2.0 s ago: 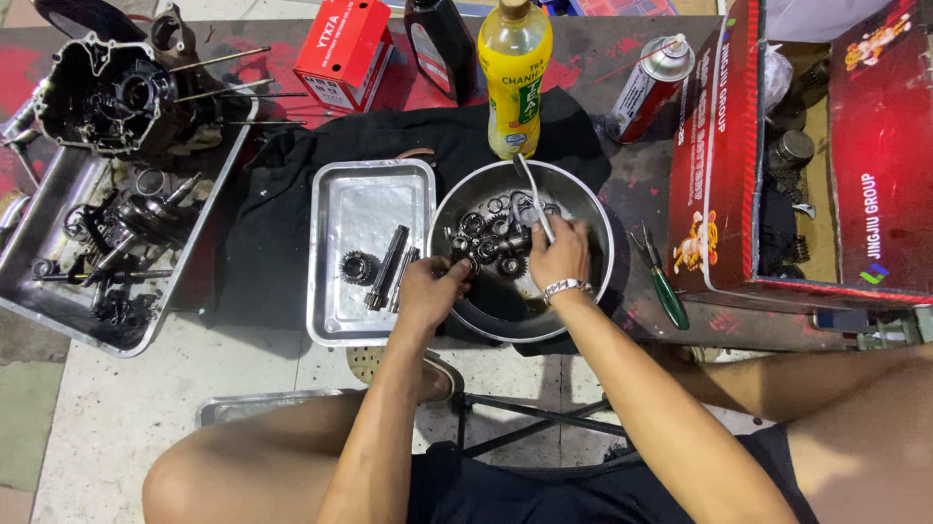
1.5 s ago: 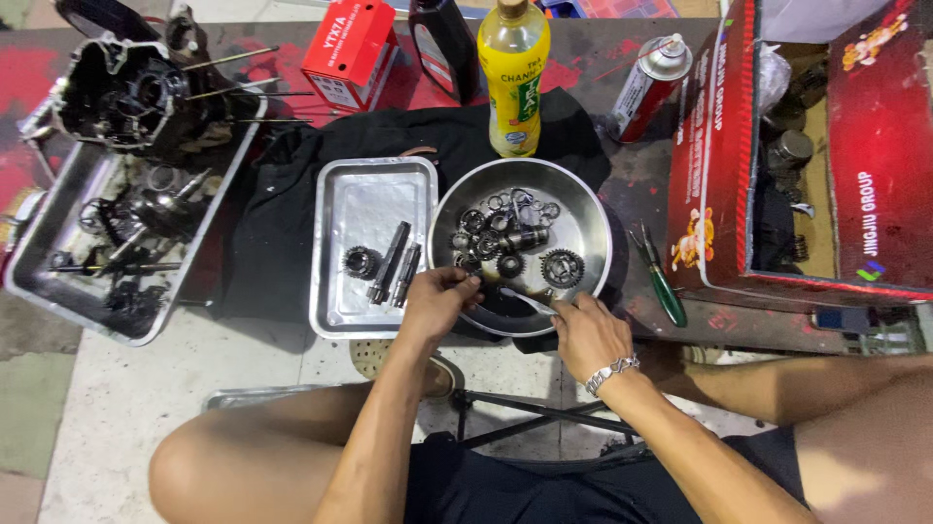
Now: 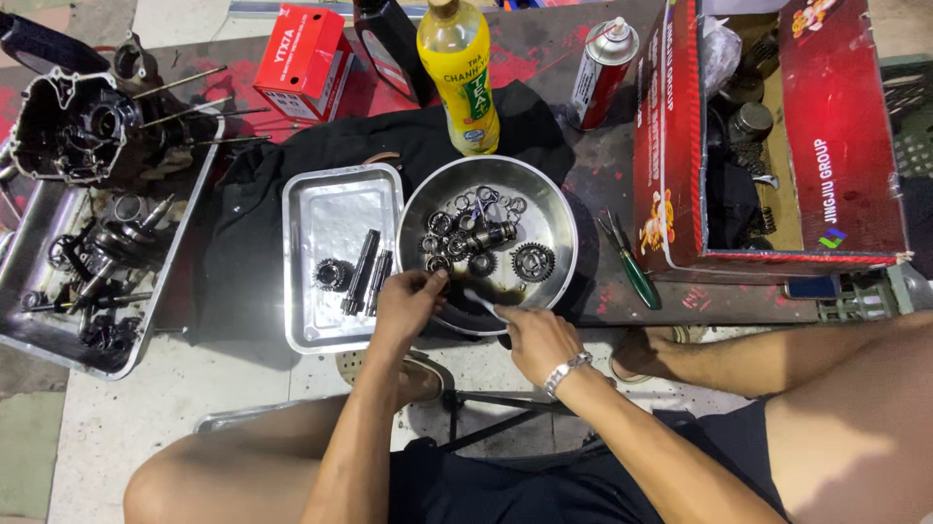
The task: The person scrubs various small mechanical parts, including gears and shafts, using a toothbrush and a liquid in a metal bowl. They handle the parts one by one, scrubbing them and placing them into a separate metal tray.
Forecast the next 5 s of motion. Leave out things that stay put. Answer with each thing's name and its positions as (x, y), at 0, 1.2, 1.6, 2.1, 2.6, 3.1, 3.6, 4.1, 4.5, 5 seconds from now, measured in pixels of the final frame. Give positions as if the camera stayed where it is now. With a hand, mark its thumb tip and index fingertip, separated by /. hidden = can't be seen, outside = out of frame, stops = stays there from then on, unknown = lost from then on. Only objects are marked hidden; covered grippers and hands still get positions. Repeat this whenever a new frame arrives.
grey toothbrush: (488, 306) (478, 269) (482, 283) (495, 283) (491, 281) (495, 276) (500, 279) (501, 273) stops
metal shift fork: (437, 268) (460, 275) (460, 270) (459, 263) (462, 264) (471, 267) stops
left hand: (441, 275)/(440, 287) (468, 279)/(474, 284) (466, 276)/(470, 281) (466, 271)/(471, 274) (472, 276)/(470, 267) (481, 281)/(472, 278) (476, 280)/(468, 272) (476, 281)/(473, 280) (466, 286)/(474, 264) (474, 281)/(481, 263)
right hand: (519, 329)/(502, 308) (499, 319)/(491, 288) (503, 325)/(494, 295) (514, 322)/(508, 289) (509, 320)/(503, 288) (509, 314)/(505, 284) (510, 313)/(506, 284) (513, 309)/(509, 280) (525, 307)/(522, 275) (521, 319)/(517, 285)

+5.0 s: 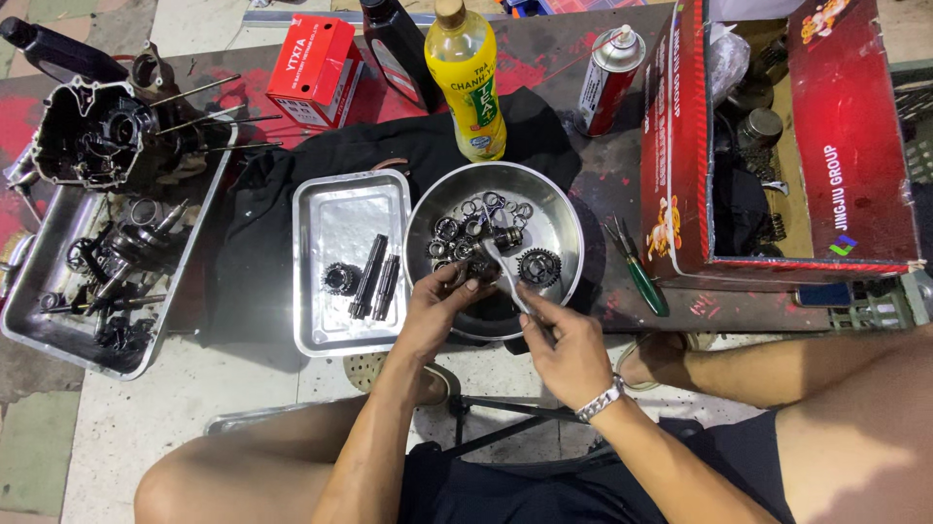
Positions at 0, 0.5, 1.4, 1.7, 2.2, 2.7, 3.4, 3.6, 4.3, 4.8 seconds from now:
grey toothbrush: (506, 274) (489, 283) (506, 281) (501, 318) (489, 286) (469, 291) (477, 278) (481, 294) (516, 267) (513, 272)
metal shift fork: (477, 269) (470, 279) (457, 261) (456, 278) (460, 278) (453, 278) (466, 277) (460, 278) (452, 276) (464, 270)
left hand: (476, 285)/(483, 268) (481, 284)/(483, 283) (437, 261)/(457, 268) (448, 268)/(457, 277) (464, 280)/(465, 280) (456, 279)/(455, 263) (454, 286)/(459, 270) (447, 282)/(453, 267) (459, 282)/(448, 264) (463, 276)/(450, 262)
right hand: (522, 324)/(518, 289) (507, 329)/(500, 297) (523, 321)/(519, 289) (517, 340)/(507, 318) (509, 322)/(505, 292) (493, 331)/(486, 299) (497, 322)/(490, 296) (502, 332)/(495, 302) (529, 298)/(529, 270) (526, 300)/(525, 274)

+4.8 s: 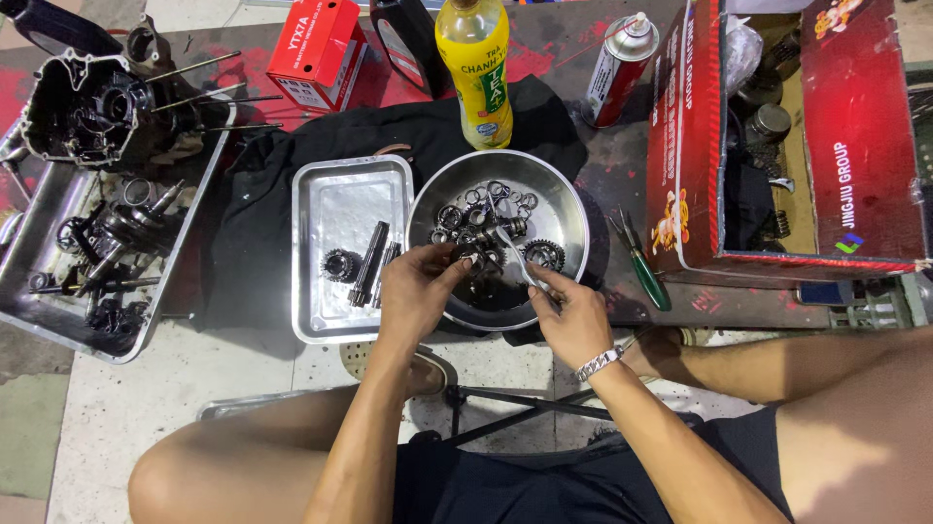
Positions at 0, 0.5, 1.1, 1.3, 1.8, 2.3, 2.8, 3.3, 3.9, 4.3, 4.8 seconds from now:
grey toothbrush: (519, 261) (522, 258) (524, 260) (524, 259) (531, 282) (519, 316) (511, 316) (497, 298) (484, 311) (480, 313) (475, 299)
metal shift fork: (469, 258) (455, 277) (340, 239) (350, 241) stops
cylindrical grooved shift drum: (504, 230) (504, 230) (504, 230) (504, 230) (481, 239) (475, 291) (469, 300) (458, 289) (464, 295) (468, 292) (468, 285)
left hand: (468, 264)/(455, 249) (449, 276)/(450, 262) (323, 247)/(324, 253) (351, 238)/(330, 237) (468, 263)/(464, 232) (466, 308)/(459, 288) (463, 315)/(457, 290) (465, 298)/(453, 289) (460, 303)/(447, 298) (462, 304)/(449, 294) (461, 297)/(459, 300)
right hand: (532, 290)/(531, 263) (534, 291)/(535, 265) (536, 294)/(539, 268) (537, 296)/(539, 268) (539, 305)/(538, 278) (543, 329)/(536, 310) (526, 344)/(517, 316) (508, 337)/(503, 310) (497, 345)/(492, 315) (498, 352)/(488, 320) (495, 341)/(486, 313)

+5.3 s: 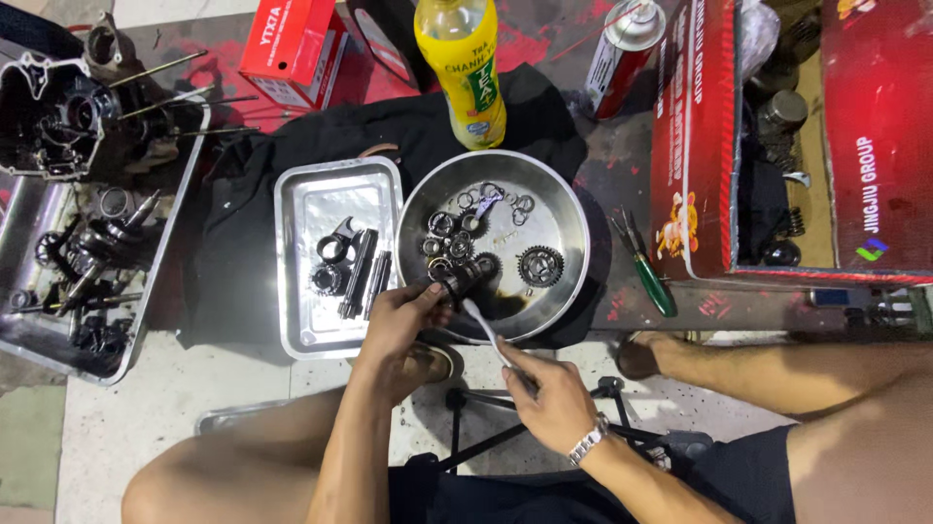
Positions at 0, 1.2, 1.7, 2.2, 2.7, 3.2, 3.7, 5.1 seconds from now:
grey toothbrush: (485, 327) (546, 253) (553, 255) (561, 254) (571, 249) (577, 255) (567, 257) (571, 250)
cylindrical grooved shift drum: (465, 278) (513, 292) (515, 293) (518, 295) (524, 286) (539, 286) (535, 291) (503, 281)
left hand: (437, 286)/(447, 293) (475, 297)/(492, 318) (472, 289)/(503, 325) (474, 285)/(502, 330) (499, 300)/(495, 285) (471, 308)/(475, 296) (496, 308)/(513, 282) (479, 296)/(466, 274)
right hand: (505, 368)/(497, 332) (527, 295)/(528, 287) (528, 305)/(530, 299) (537, 303)/(529, 279) (541, 293)/(541, 276) (541, 293)/(553, 285) (534, 297)/(547, 293) (552, 278)/(548, 286)

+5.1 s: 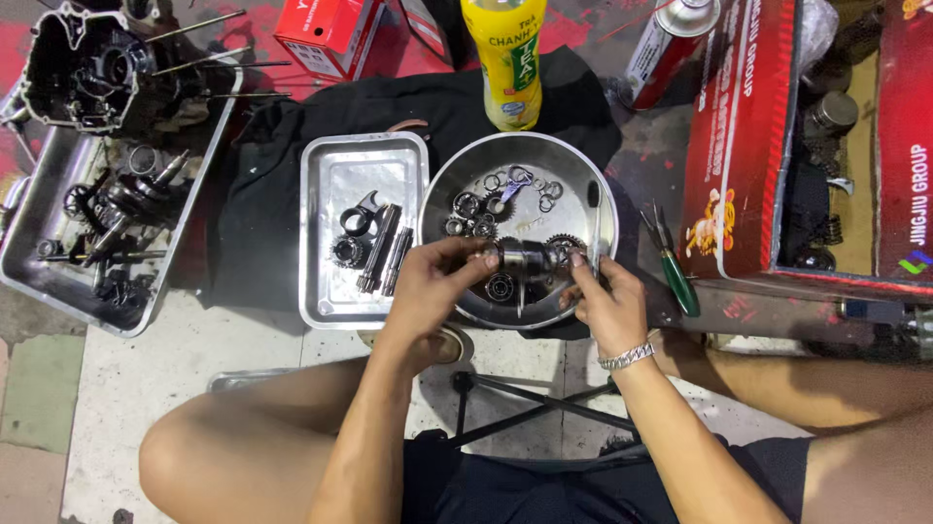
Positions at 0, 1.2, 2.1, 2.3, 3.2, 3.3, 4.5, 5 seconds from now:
grey toothbrush: (595, 233) (558, 252) (548, 264) (548, 266) (547, 270) (547, 279) (520, 279) (517, 277)
cylindrical grooved shift drum: (525, 259) (329, 212) stops
round ball bearing: (500, 288) (500, 288) (490, 277) (488, 275) (490, 274) (484, 276) (488, 259) (484, 257)
left hand: (500, 273)/(486, 250) (337, 230)/(313, 227) (506, 285)/(480, 262) (493, 281)/(472, 260) (493, 287)/(471, 250) (488, 292)/(471, 262) (501, 280)/(477, 242) (498, 276)/(474, 243)
right hand: (573, 260)/(567, 268) (547, 287)/(551, 277) (564, 299)/(565, 272) (565, 300)/(563, 273) (563, 302)/(562, 274) (562, 309)/(556, 275) (543, 323)/(537, 288) (540, 319)/(534, 283)

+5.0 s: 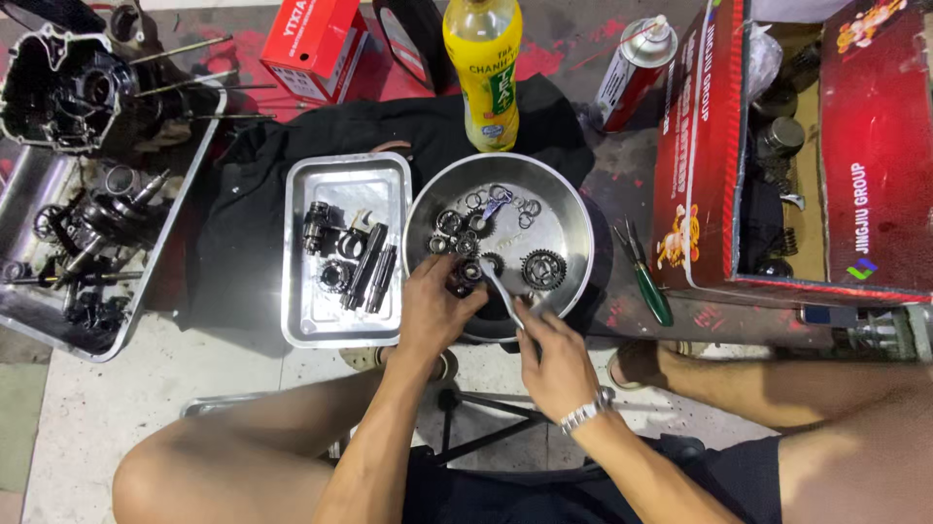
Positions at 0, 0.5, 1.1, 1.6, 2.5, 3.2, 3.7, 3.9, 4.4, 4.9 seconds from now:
grey toothbrush: (501, 291) (514, 313) (505, 281) (499, 293) (540, 263) (543, 238) (543, 240) (545, 239) (540, 241) (534, 239)
round ball bearing: (469, 272) (456, 281) (474, 271) (474, 275) (488, 271) (516, 278) (515, 278) (515, 278) (518, 284) (522, 292)
left hand: (483, 291)/(459, 259) (466, 298)/(450, 266) (483, 290)/(466, 257) (485, 294)/(465, 258) (490, 294)/(479, 253) (517, 304)/(515, 258) (517, 304)/(514, 257) (519, 304)/(514, 256) (513, 292)/(514, 278) (517, 296)/(515, 285)
right hand: (524, 331)/(518, 296) (533, 342)/(524, 314) (527, 320)/(523, 291) (522, 330)/(516, 300) (544, 300)/(544, 295) (538, 294)/(533, 286) (538, 294)/(532, 284) (538, 294)/(534, 283) (536, 291)/(532, 280) (533, 290)/(533, 290)

